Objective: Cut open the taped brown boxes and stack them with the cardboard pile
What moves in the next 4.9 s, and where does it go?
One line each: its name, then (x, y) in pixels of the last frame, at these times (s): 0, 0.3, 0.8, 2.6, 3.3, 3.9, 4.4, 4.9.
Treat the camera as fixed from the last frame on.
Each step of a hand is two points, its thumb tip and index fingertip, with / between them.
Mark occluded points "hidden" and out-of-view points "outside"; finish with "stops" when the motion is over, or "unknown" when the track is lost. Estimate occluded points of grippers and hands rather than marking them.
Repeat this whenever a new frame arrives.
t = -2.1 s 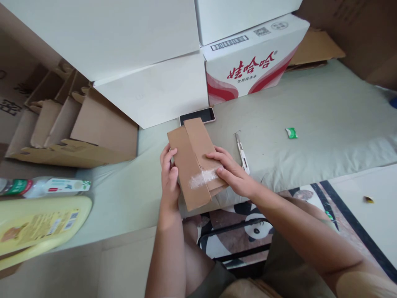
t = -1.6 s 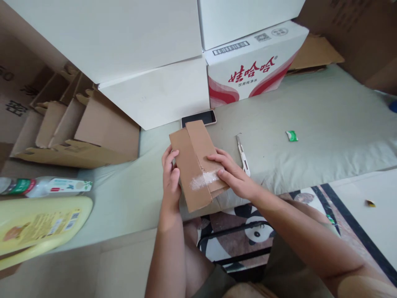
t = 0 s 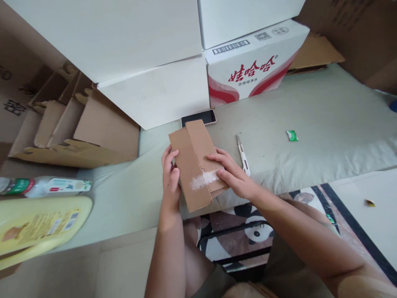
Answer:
small taped brown cardboard box: (198, 166) (199, 165) (199, 166) (209, 142) (204, 157) (192, 156) (206, 148) (203, 152)
white utility knife: (243, 156) (243, 156) (243, 156) (243, 156) (243, 156) (243, 156) (243, 156) (239, 145)
left hand: (175, 168)/(179, 152) (175, 168)/(179, 152) (174, 168)/(178, 153) (176, 161)/(182, 159) (195, 171)/(195, 153) (173, 175)/(174, 163) (198, 177)/(200, 170) (188, 181)/(199, 163)
right hand: (216, 170)/(204, 158) (217, 171)/(204, 159) (216, 171)/(204, 159) (252, 158)/(235, 143) (230, 180)/(213, 164) (224, 157)/(217, 154) (231, 172)/(218, 172) (234, 154)/(230, 151)

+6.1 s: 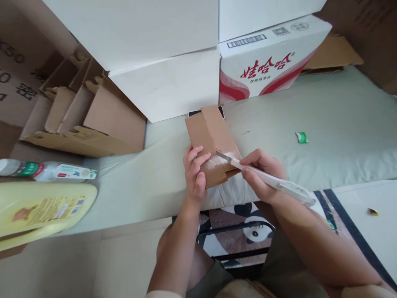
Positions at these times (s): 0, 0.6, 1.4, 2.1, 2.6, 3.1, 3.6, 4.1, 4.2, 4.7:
white utility knife: (267, 178) (269, 170) (270, 177) (260, 182) (258, 184) (258, 183) (259, 183) stops
right hand: (242, 169)/(243, 169) (245, 166)/(244, 162) (251, 166)/(246, 173) (240, 171)/(239, 176) (240, 173)/(239, 180) (241, 173)/(240, 180) (240, 174)/(240, 180) (240, 174)/(240, 180) (240, 174)/(240, 180) (241, 176)/(242, 182)

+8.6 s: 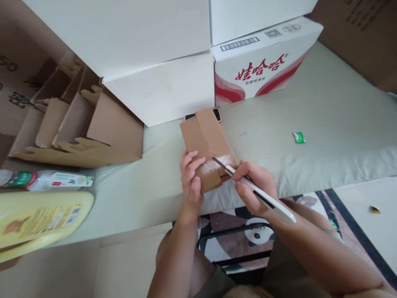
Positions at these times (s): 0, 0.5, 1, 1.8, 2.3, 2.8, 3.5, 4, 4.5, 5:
white utility knife: (255, 190) (255, 190) (255, 190) (254, 190) (254, 190) (254, 191) (255, 190) (258, 190) (251, 201) (248, 197)
right hand: (237, 181)/(236, 184) (237, 182)/(236, 185) (237, 182)/(236, 184) (236, 182)/(235, 185) (236, 182)/(235, 185) (236, 182)/(235, 186) (236, 181)/(236, 185) (239, 182)/(240, 187) (236, 186)/(236, 194) (231, 184)/(231, 189)

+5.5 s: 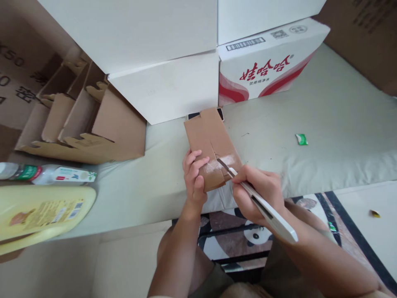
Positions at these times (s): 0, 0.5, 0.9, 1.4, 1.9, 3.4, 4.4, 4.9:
white utility knife: (257, 199) (252, 196) (249, 193) (250, 196) stops
right hand: (239, 185)/(240, 192) (235, 183)/(235, 187) stops

